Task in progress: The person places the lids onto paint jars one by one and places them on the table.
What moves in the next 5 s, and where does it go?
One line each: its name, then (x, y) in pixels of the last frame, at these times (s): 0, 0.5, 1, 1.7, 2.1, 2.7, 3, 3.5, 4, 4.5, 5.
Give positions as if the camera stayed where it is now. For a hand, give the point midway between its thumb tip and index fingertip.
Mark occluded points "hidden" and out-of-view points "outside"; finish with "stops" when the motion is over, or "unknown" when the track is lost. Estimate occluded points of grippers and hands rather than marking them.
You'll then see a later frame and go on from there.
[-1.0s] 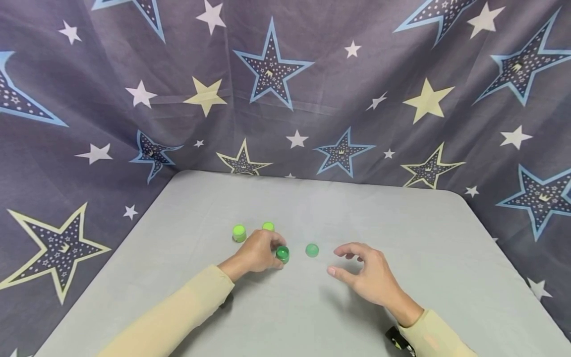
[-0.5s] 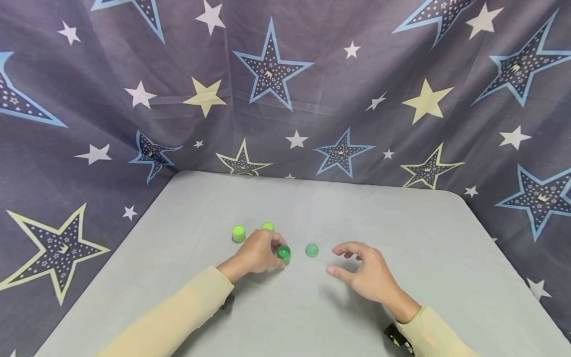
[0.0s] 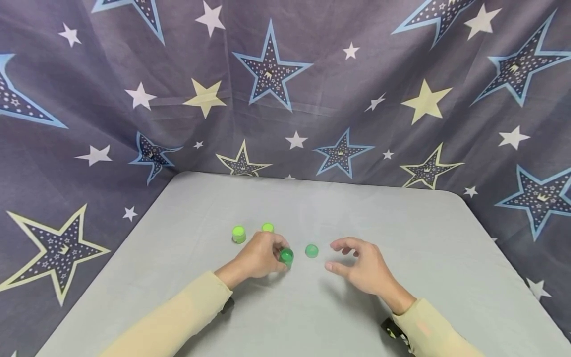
small dark green paint jar: (285, 256) (286, 259) (288, 261) (288, 261) (288, 262) (289, 264) (290, 265) (292, 265) (293, 266) stops
left hand: (281, 262) (281, 265) (282, 267) (282, 267) (282, 268) (283, 268) (283, 268) (285, 269) (286, 270) stops
right hand: (321, 254) (318, 250) (314, 247) (309, 247) (306, 247) (304, 250) (304, 251) (304, 251) (307, 251) (310, 252) (313, 256)

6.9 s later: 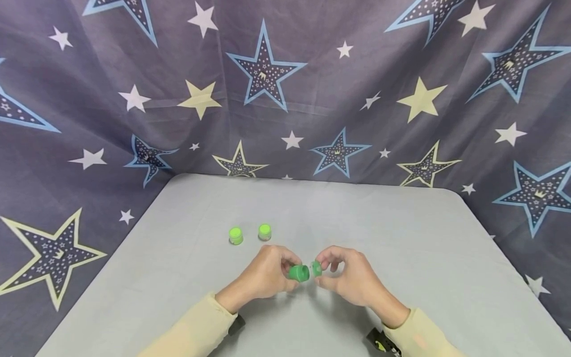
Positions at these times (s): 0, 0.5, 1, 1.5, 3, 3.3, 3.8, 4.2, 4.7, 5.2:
dark green jar lid: (317, 269) (313, 271) (310, 273) (310, 275) (309, 272) (309, 271) (309, 278) (311, 273) stops

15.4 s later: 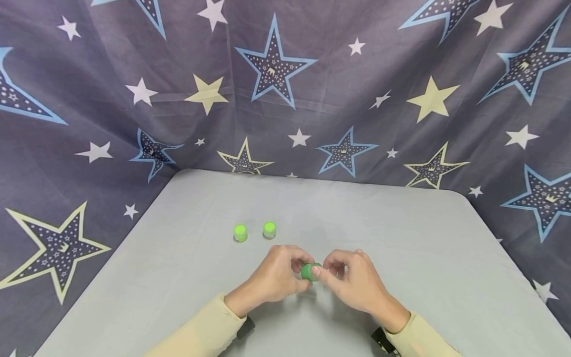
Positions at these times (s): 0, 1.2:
right hand: (311, 271) (318, 260)

